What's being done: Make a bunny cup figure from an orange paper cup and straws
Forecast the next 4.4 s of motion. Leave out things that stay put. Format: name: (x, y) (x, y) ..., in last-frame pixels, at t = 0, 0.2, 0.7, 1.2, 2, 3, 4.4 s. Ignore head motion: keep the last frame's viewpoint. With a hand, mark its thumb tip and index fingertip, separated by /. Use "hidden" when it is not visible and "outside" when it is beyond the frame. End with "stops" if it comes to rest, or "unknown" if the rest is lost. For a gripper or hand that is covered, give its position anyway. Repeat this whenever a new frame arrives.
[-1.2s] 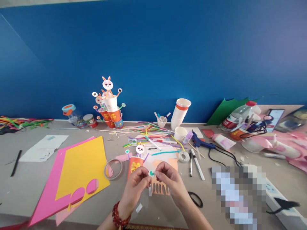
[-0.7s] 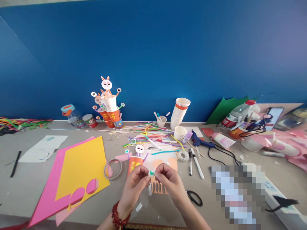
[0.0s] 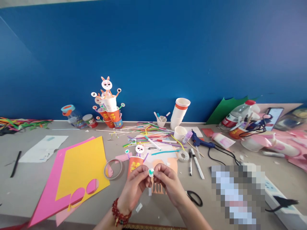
orange paper cup with bunny figure and purple straw arms: (135, 164) (135, 164) (135, 164) (133, 168) (137, 168) (144, 179) (143, 179)
small white paper circle with teal heart: (151, 172) (151, 172) (151, 173) (152, 168) (149, 174) (163, 175) (163, 159)
left hand: (149, 170)/(148, 175) (149, 170)/(148, 175) (147, 171)/(147, 176) (131, 160)/(130, 158) (140, 172)/(126, 157) (146, 185)/(138, 160) (146, 178)/(137, 159)
right hand: (154, 171)/(156, 175) (153, 171)/(155, 175) (154, 170)/(156, 174) (155, 167)/(157, 171) (151, 172)/(153, 176) (167, 172)/(168, 176) (167, 158)/(169, 164)

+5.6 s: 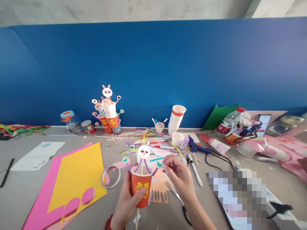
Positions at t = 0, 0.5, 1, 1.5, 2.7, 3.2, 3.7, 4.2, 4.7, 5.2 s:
left hand: (143, 184)/(135, 164) (143, 184)/(135, 164) (144, 186)/(136, 164) (145, 186)/(136, 165) (146, 188)/(138, 166) (146, 188)/(137, 166) (146, 188)/(138, 167) (146, 188)/(137, 166) stops
right hand: (164, 165)/(166, 170) (164, 165)/(164, 167) (160, 164)/(162, 168) (160, 165)/(162, 170) (161, 165)/(163, 169) (161, 164)/(164, 169) (161, 164)/(164, 170) (162, 164)/(164, 171) (162, 164)/(164, 172) (160, 168)/(160, 162)

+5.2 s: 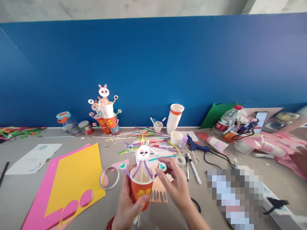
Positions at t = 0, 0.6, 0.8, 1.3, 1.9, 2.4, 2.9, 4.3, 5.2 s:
orange paper cup with bunny figure and purple straw arms: (142, 188) (141, 188) (141, 188) (141, 187) (141, 187) (143, 181) (148, 180) (147, 181) (147, 182)
small white paper circle with teal heart: (163, 167) (162, 166) (162, 167) (161, 166) (161, 165) (164, 168) (167, 171) (168, 176) (168, 173)
left hand: (145, 192)/(135, 166) (145, 191)/(135, 166) (145, 190)/(136, 166) (144, 190)/(135, 166) (144, 189)/(134, 166) (146, 188)/(136, 163) (129, 170)/(129, 159) (130, 166)/(129, 163) (134, 174)/(134, 162)
right hand: (158, 169)/(158, 162) (158, 168)/(159, 173) (156, 171)/(156, 171) (156, 170)/(157, 175) (159, 166)/(159, 171) (146, 190)/(142, 170) (148, 184)/(147, 171) (147, 187)/(147, 168) (147, 187)/(145, 171)

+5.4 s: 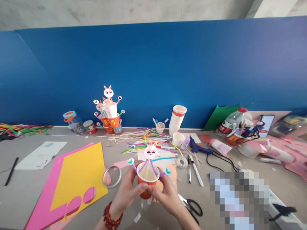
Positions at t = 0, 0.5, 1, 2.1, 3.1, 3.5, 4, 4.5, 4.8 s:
orange paper cup with bunny figure and purple straw arms: (148, 181) (146, 181) (146, 181) (141, 174) (140, 167) (140, 167) (141, 169) (144, 172) (144, 172)
small white paper circle with teal heart: (168, 171) (163, 166) (164, 165) (158, 158) (147, 145) (148, 145) (148, 147) (158, 156) (158, 154)
left hand: (146, 183)/(145, 163) (145, 177)/(144, 165) (146, 178)/(144, 163) (141, 169)/(140, 161) (134, 156)/(141, 157) (134, 157)/(140, 157) (138, 158)/(144, 159) (148, 177)/(142, 164) (149, 175)/(141, 160)
right hand: (148, 185)/(146, 171) (147, 182)/(147, 171) (158, 169)/(154, 165) (144, 185)/(145, 171) (141, 187)/(143, 192) (143, 188)/(144, 194) (146, 188)/(143, 187) (148, 187)/(149, 193) (146, 187)/(147, 195)

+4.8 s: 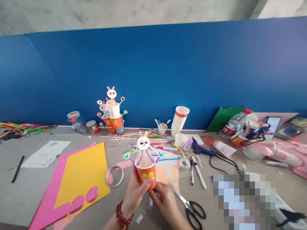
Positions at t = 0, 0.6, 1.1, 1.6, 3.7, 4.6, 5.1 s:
orange paper cup with bunny figure and purple straw arms: (146, 172) (147, 172) (146, 171) (142, 165) (137, 157) (147, 167) (148, 167)
small white paper circle with teal heart: (161, 155) (161, 155) (161, 153) (149, 142) (149, 138) (164, 147) (165, 148)
black-handled scissors: (187, 204) (187, 204) (187, 204) (187, 204) (193, 204) (158, 194) (159, 194)
left hand: (151, 176)/(143, 161) (152, 176)/(144, 159) (150, 175)/(143, 157) (144, 165)/(140, 155) (137, 157)/(137, 149) (145, 167)/(147, 154) (147, 168)/(148, 154)
right hand: (148, 188)/(149, 195) (149, 187)/(150, 195) (147, 186)/(147, 191) (150, 181)/(145, 192) (197, 212)/(200, 215) (168, 202)/(170, 199) (168, 200)/(170, 198)

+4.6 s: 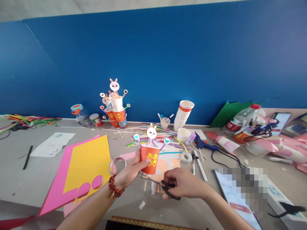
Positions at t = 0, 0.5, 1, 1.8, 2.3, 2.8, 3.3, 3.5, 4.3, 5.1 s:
orange paper cup with bunny figure and purple straw arms: (150, 158) (151, 159) (151, 159) (149, 156) (151, 157) (149, 156) (143, 154) (144, 155) (146, 160) (146, 154)
small white paper circle with teal heart: (167, 141) (168, 141) (168, 141) (166, 138) (168, 139) (166, 139) (160, 137) (162, 141) (165, 148) (166, 141)
black-handled scissors: (161, 183) (161, 183) (162, 183) (160, 182) (161, 183) (160, 181) (161, 184) (172, 175) (175, 182) (175, 182)
short white tape backing scrap: (142, 205) (142, 205) (142, 205) (142, 205) (142, 205) (142, 205) (142, 205) (142, 205) (142, 205) (120, 211)
left hand: (149, 158)/(150, 146) (150, 159)/(151, 146) (149, 159)/(150, 146) (148, 157)/(150, 145) (150, 159)/(151, 147) (148, 157)/(149, 145) (142, 155)/(145, 143) (144, 159)/(144, 143) (144, 165)/(146, 149) (145, 159)/(146, 142)
right hand: (169, 191)/(171, 189) (169, 189)/(171, 188) (169, 188)/(175, 185) (165, 191)/(173, 182) (165, 192)/(174, 184) (164, 188)/(173, 182) (167, 192)/(172, 188) (179, 181)/(180, 178) (157, 189)/(154, 186) (129, 219)/(121, 213)

